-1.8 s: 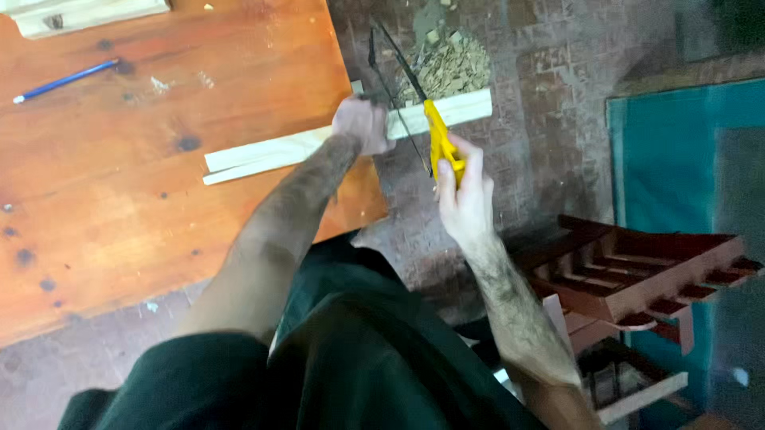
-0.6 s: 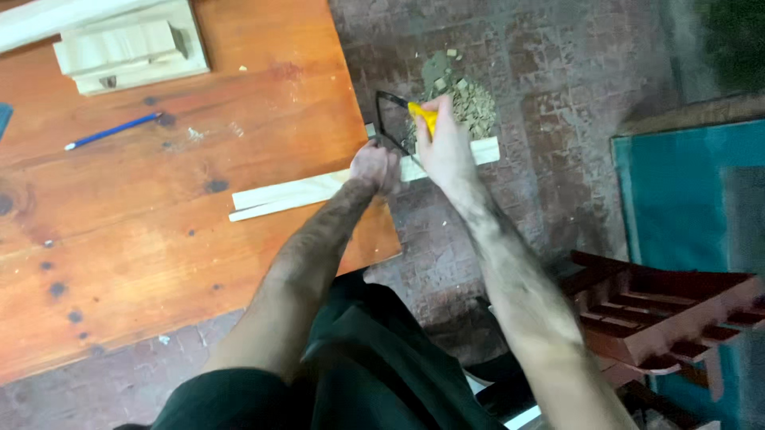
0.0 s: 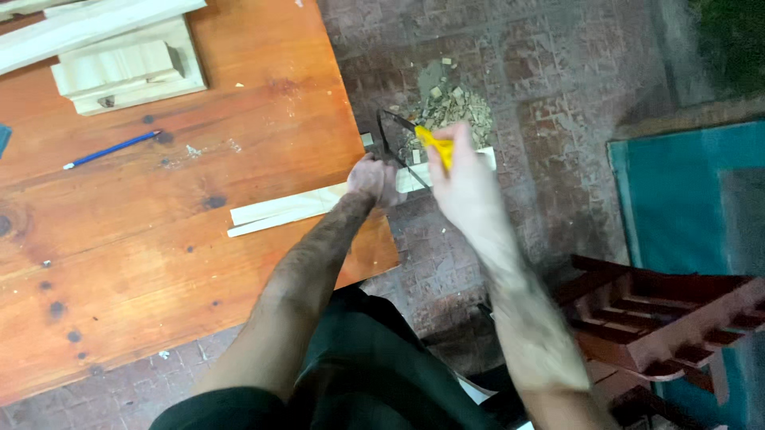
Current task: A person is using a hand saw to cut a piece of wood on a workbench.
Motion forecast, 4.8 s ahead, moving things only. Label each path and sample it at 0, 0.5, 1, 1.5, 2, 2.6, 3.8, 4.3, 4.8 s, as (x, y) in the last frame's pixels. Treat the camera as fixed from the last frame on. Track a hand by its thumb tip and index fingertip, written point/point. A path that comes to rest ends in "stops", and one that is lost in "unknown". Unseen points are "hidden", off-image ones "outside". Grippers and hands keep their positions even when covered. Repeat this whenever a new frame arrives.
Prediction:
yellow-handled hacksaw: (417, 135) (398, 123) (422, 138) (426, 162) (411, 129) (435, 165) (408, 119) (481, 121) (515, 145)
left hand: (401, 180)/(396, 177) (401, 188)/(390, 182) (402, 162)/(394, 165) (403, 172)/(393, 173) (403, 184)/(393, 178) (409, 192)/(390, 178) (400, 173)/(391, 172) (412, 185)/(398, 166) (384, 196)/(370, 171)
right hand: (424, 151)/(430, 137) (402, 130)/(408, 119) (437, 165)/(447, 153) (442, 201)/(452, 189) (418, 154)/(426, 145) (442, 205)/(455, 193) (417, 142)/(425, 132) (499, 163)/(495, 173) (553, 205)/(527, 220)

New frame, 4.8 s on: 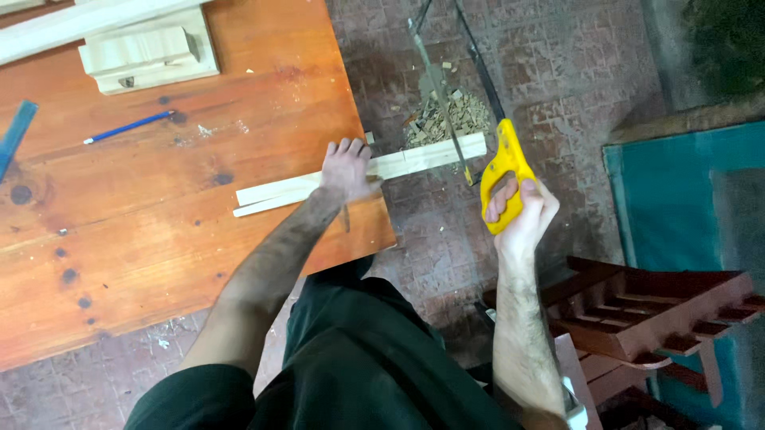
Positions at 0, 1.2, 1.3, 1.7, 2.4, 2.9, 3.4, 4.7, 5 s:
yellow-handled hacksaw: (495, 127) (517, 150) (517, 149) (503, 155) (477, 153) (420, 153) (409, 165) (408, 170) (407, 177)
left hand: (379, 183)/(367, 159) (361, 191)/(367, 177) (364, 188)/(366, 172) (366, 188)/(364, 177) (369, 181)/(364, 151) (385, 180)/(375, 149) (387, 178)/(373, 153) (381, 182)/(371, 159) (384, 186)/(369, 160)
right hand: (528, 180)/(506, 196) (540, 204)/(519, 222) (540, 201)/(518, 220) (526, 206)/(507, 225) (501, 205)/(486, 222) (435, 200)/(426, 223) (423, 217)/(417, 236) stops

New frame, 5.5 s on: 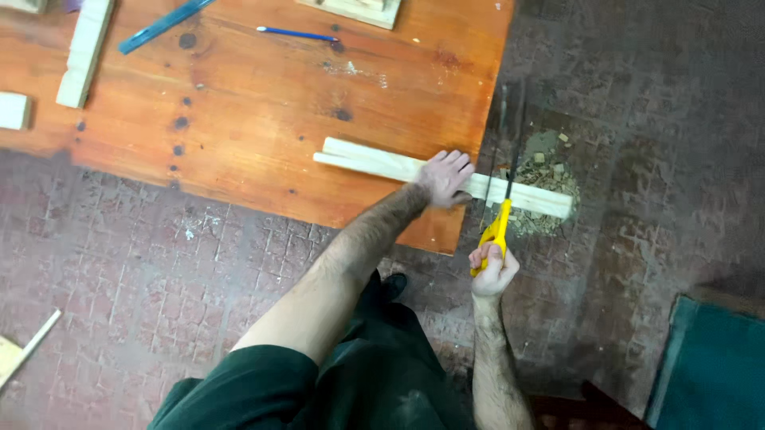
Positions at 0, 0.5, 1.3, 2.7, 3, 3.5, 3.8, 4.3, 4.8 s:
yellow-handled hacksaw: (506, 195) (504, 197) (506, 202) (508, 149) (502, 145) (513, 145) (502, 143) (508, 145) (509, 164)
pale wooden strip with split end: (445, 178) (440, 178) (435, 186) (433, 187) (430, 183) (434, 183) (432, 184) (436, 183) (431, 188)
right hand: (496, 242)/(480, 257) (500, 244)/(483, 260) (488, 258)/(493, 258) (512, 153)/(518, 147) (501, 153)/(509, 146) (512, 152)/(520, 148) (504, 159)/(510, 153) (514, 155)/(521, 148) (510, 189)/(521, 181)

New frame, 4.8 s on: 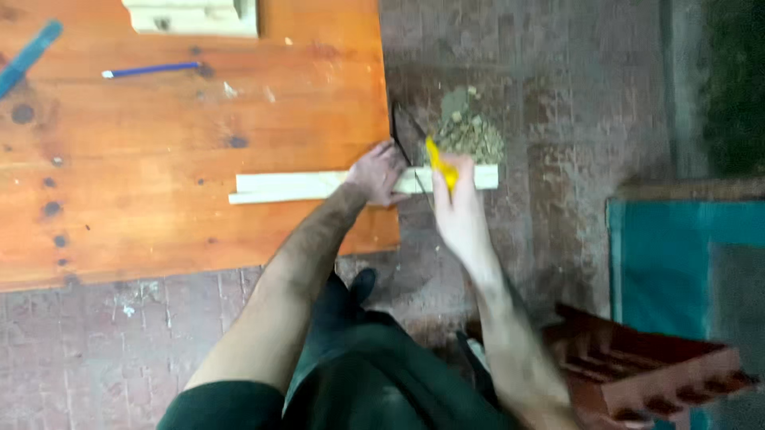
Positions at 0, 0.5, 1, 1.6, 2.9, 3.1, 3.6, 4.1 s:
yellow-handled hacksaw: (427, 146) (440, 165) (419, 134) (436, 147) (434, 159) (417, 125) (421, 136) (441, 162)
right hand: (435, 170)/(443, 158) (455, 202)/(457, 187) (424, 170)/(430, 154) (449, 162)/(448, 150) (444, 190)/(452, 175) (420, 139)/(426, 129) (429, 162)/(437, 150) (450, 196)/(459, 180)

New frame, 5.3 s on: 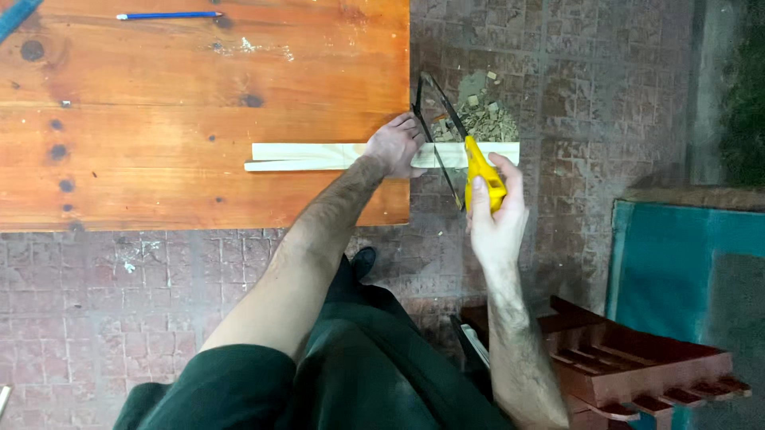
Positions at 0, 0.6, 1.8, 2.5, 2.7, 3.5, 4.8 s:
yellow-handled hacksaw: (464, 145) (472, 137) (446, 108) (461, 129) (445, 118) (452, 112) (441, 107)
right hand: (479, 178)/(490, 159) (484, 159)/(484, 148) (456, 128)/(458, 118) (479, 156)/(479, 144) (448, 139)/(454, 127) (453, 121)/(458, 113) (448, 137)/(453, 129)

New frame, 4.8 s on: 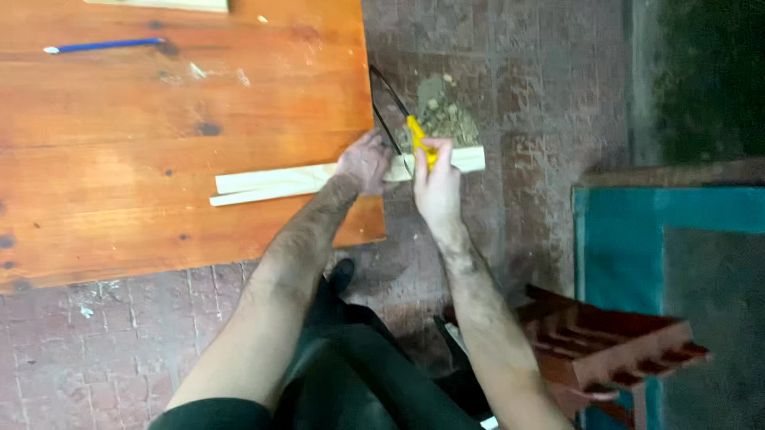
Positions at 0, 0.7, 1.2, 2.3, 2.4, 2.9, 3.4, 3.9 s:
yellow-handled hacksaw: (409, 124) (410, 126) (416, 126) (412, 118) (422, 136) (421, 132) (408, 118) (423, 144)
right hand: (419, 153)/(423, 145) (420, 159)/(427, 152) (425, 144)/(430, 137) (420, 136)/(427, 128) (429, 152)/(437, 141) (432, 161)/(439, 153) (411, 143)/(415, 134) (435, 168)/(444, 160)

